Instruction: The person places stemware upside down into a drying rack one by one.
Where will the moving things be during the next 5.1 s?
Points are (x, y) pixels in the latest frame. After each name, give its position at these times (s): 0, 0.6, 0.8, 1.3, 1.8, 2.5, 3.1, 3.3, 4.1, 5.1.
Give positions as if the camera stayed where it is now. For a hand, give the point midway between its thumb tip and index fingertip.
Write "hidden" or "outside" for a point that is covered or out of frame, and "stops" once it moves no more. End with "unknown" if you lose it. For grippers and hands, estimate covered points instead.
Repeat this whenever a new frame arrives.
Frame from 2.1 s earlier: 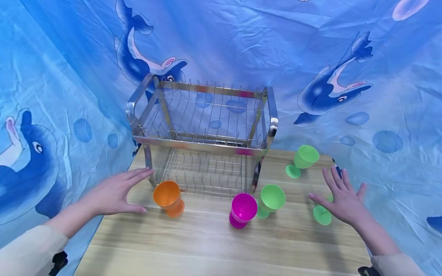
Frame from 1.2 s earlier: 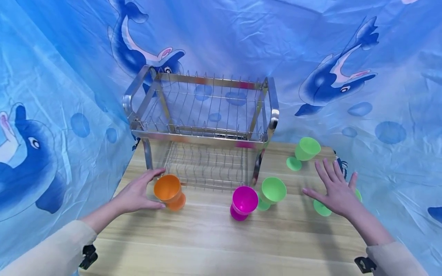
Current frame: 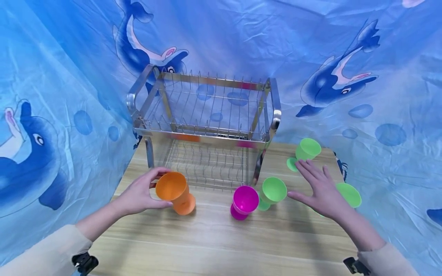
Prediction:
orange plastic goblet: (175, 192) (184, 186) (188, 184) (197, 177) (209, 173) (210, 171) (216, 175) (219, 174) (224, 176) (215, 173)
left hand: (168, 188) (177, 183) (181, 179) (183, 168) (194, 165) (194, 166) (197, 174) (200, 177) (202, 180) (191, 178)
right hand: (289, 179) (263, 184) (253, 185) (230, 185) (220, 183) (221, 183) (229, 180) (233, 178) (237, 179) (262, 176)

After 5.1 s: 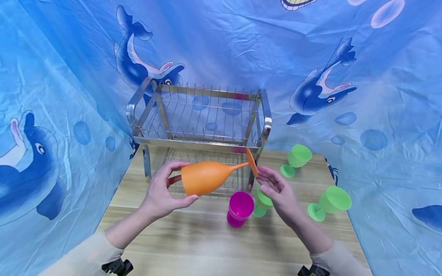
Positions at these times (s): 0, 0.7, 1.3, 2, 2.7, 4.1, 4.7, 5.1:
orange plastic goblet: (212, 176) (223, 181) (222, 179) (221, 180) (226, 173) (250, 151) (260, 100) (251, 84)
left hand: (189, 182) (199, 189) (199, 186) (200, 187) (169, 172) (125, 109) stops
right hand: (256, 179) (233, 171) (232, 168) (231, 166) (237, 158) (262, 132) (265, 78) (245, 64)

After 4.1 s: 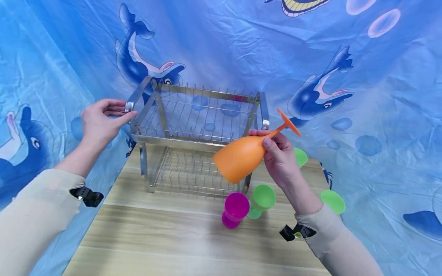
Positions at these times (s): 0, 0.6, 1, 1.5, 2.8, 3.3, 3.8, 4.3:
orange plastic goblet: (247, 153) (259, 102) (250, 87) (242, 95) (239, 103) (235, 101) stops
right hand: (260, 134) (264, 81) (245, 67) (236, 80) (231, 91) (227, 88) (226, 87) (246, 88)

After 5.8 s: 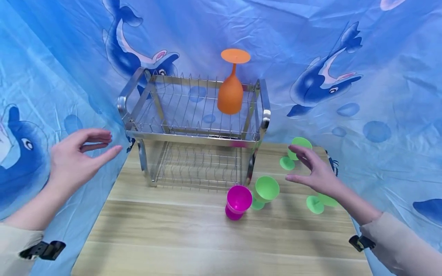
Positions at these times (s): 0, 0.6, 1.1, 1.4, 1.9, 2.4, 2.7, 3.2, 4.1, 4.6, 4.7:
green plastic goblet: (264, 192) (264, 192) (264, 192) (264, 192) (265, 190) (280, 182) (297, 175) (298, 171) (236, 185) (234, 178) (234, 177)
left hand: (107, 141) (145, 171) (169, 180) (172, 182) (173, 183) (176, 184) (180, 184) (186, 179) (212, 183) stops
right hand: (285, 162) (276, 186) (270, 191) (267, 192) (264, 190) (282, 182) (301, 176) (306, 166) (251, 174) (245, 170) (244, 171)

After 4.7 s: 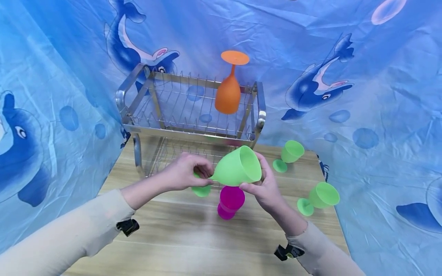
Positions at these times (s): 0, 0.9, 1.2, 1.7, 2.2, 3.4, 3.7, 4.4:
green plastic goblet: (231, 170) (216, 177) (214, 183) (213, 183) (213, 185) (210, 173) (208, 175) (206, 178)
left hand: (208, 183) (188, 184) (185, 186) (183, 186) (183, 188) (188, 189) (190, 174) (189, 164)
right hand: (239, 168) (240, 177) (233, 182) (229, 185) (228, 186) (224, 179) (222, 183) (220, 185)

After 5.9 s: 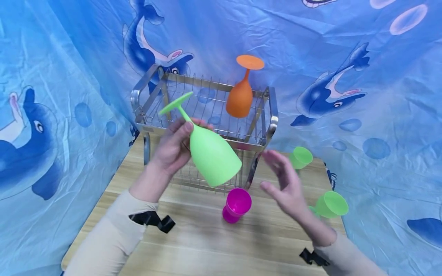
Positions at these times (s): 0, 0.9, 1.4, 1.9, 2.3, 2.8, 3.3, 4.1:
green plastic goblet: (207, 148) (204, 70) (209, 73) (209, 80) (209, 85) (210, 88) stops
left hand: (192, 122) (200, 43) (209, 52) (212, 62) (211, 68) (212, 72) (206, 70) (159, 98)
right hand: (261, 167) (272, 116) stops

